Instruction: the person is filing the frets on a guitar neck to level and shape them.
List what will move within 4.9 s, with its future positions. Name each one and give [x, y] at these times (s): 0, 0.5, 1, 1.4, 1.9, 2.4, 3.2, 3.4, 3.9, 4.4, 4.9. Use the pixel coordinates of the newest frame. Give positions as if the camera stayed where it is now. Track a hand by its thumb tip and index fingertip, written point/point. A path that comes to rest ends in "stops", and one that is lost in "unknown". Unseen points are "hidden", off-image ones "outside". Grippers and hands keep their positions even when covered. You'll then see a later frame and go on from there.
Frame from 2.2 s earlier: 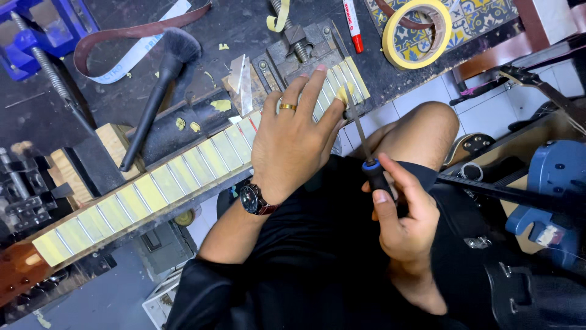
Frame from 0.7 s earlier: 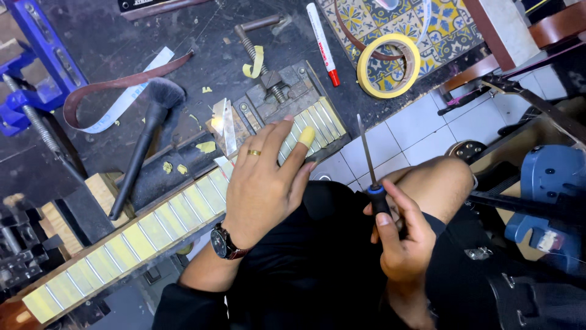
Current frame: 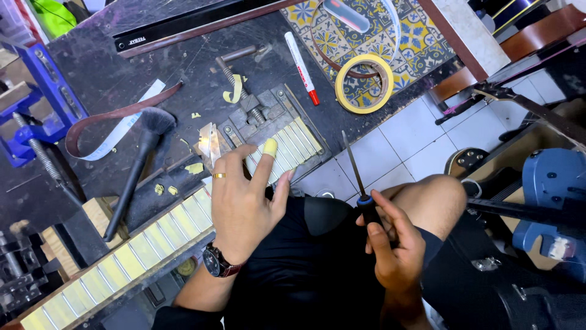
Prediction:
fret file with black and blue handle: [363, 192] [357, 190] [356, 188] [360, 190] [361, 192] [361, 192] [349, 194] [345, 196] [320, 157] [329, 169] [332, 174]
left hand: [289, 169]/[270, 151] [288, 172]/[269, 155] [289, 172]/[268, 149] [289, 172]/[270, 150] [294, 174]/[266, 148] [294, 171]/[268, 151] [306, 167]/[294, 158] [298, 164]/[305, 156] [288, 159]/[305, 144] [282, 157]/[309, 141] [290, 162]/[308, 146]
right hand: [374, 222]/[376, 192] [370, 220]/[370, 189] [369, 218]/[368, 188] [372, 219]/[371, 189] [373, 221]/[372, 192] [374, 223]/[373, 193] [363, 224]/[362, 199] [359, 228]/[354, 201] [338, 194]/[331, 169] [346, 201]/[343, 174] [347, 204]/[342, 180]

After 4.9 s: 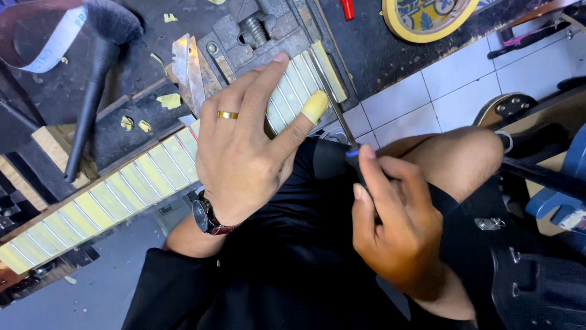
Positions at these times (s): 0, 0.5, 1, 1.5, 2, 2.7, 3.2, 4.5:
fret file with black and blue handle: [350, 137] [361, 147] [367, 172] [361, 160] [364, 162] [370, 155] [362, 165] [351, 145]
left hand: [293, 109]/[322, 92] [314, 111]/[328, 93] [322, 113]/[283, 69] [312, 106]/[276, 62] [311, 105]/[299, 78] [307, 109]/[317, 103] [316, 110]/[304, 79] [294, 110]/[315, 98]
right hand: [363, 180]/[363, 149] [368, 187]/[371, 166] [370, 199]/[373, 185] [369, 190]/[363, 169] [371, 197]/[376, 167] [385, 195]/[396, 167] [372, 198]/[375, 174] [365, 197]/[347, 162]

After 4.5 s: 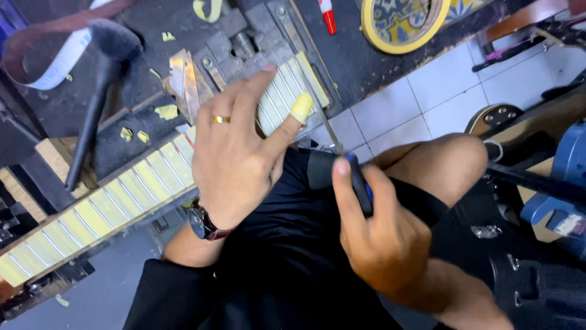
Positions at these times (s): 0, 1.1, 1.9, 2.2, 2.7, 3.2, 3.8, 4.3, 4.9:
fret file with black and blue handle: [337, 145] [349, 169] [340, 151] [322, 118] [322, 110] [383, 137] [366, 146] [375, 134] [368, 143]
left hand: [283, 115]/[301, 103] [277, 123]/[308, 107] [282, 121]/[311, 102] [278, 120]/[309, 101] [285, 123]/[301, 111] [283, 121]/[306, 108] [279, 123]/[298, 115] [288, 193]/[256, 179] [215, 157]/[229, 139]
right hand: [352, 194]/[334, 161] [356, 199]/[347, 179] [353, 194]/[339, 168] [343, 167]/[328, 143] [338, 160]/[327, 131] [383, 178]/[414, 192] [373, 188]/[409, 181] [378, 180]/[399, 162] [371, 188]/[392, 166]

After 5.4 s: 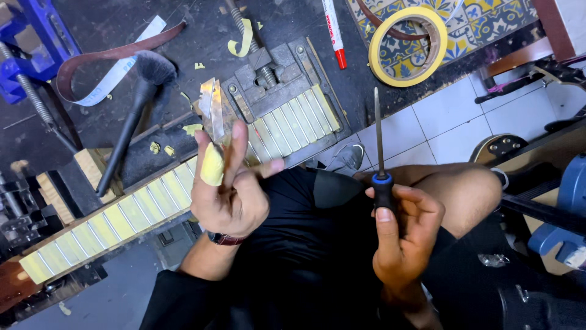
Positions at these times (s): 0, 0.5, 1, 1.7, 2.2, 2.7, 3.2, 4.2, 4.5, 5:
fret file with black and blue handle: [381, 170] [381, 172] [380, 170] [371, 175] [359, 185] [350, 163] [337, 132] [358, 172] [337, 130] [362, 175]
left hand: [235, 163]/[195, 145] [256, 191]/[220, 136] [264, 181]/[272, 183] [314, 146]/[303, 117] [315, 139]/[308, 118] [311, 140]/[324, 131] [309, 135]/[329, 122] [312, 131]/[323, 112] [311, 133]/[323, 111] [314, 135]/[318, 117]
right hand: [386, 210]/[402, 192] [386, 212]/[403, 194] [385, 209]/[400, 191] [381, 217]/[387, 200] [368, 223]/[375, 188] [364, 200]/[364, 171] [353, 178]/[354, 145] [365, 208]/[365, 174] [358, 171]/[352, 137] [372, 207]/[370, 174]

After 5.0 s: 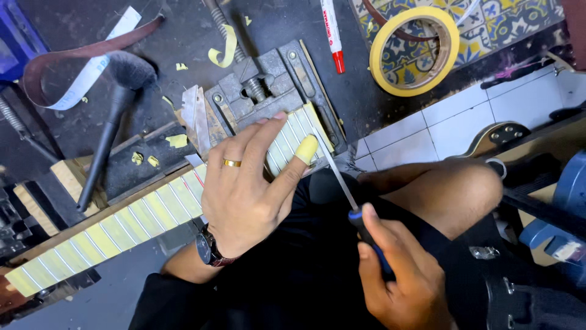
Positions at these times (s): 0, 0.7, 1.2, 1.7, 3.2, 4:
fret file with black and blue handle: [353, 205] [330, 160] [345, 191] [355, 216] [354, 214] [359, 198]
left hand: [303, 162]/[307, 145] [288, 164]/[315, 151] [285, 163]/[313, 150] [309, 161]/[290, 137] [300, 161]/[299, 161] [305, 163]/[301, 150]
right hand: [363, 240]/[362, 206] [346, 206]/[344, 171] [356, 228]/[355, 193] [361, 243]/[363, 214] [362, 249]/[366, 221] [368, 239]/[375, 204]

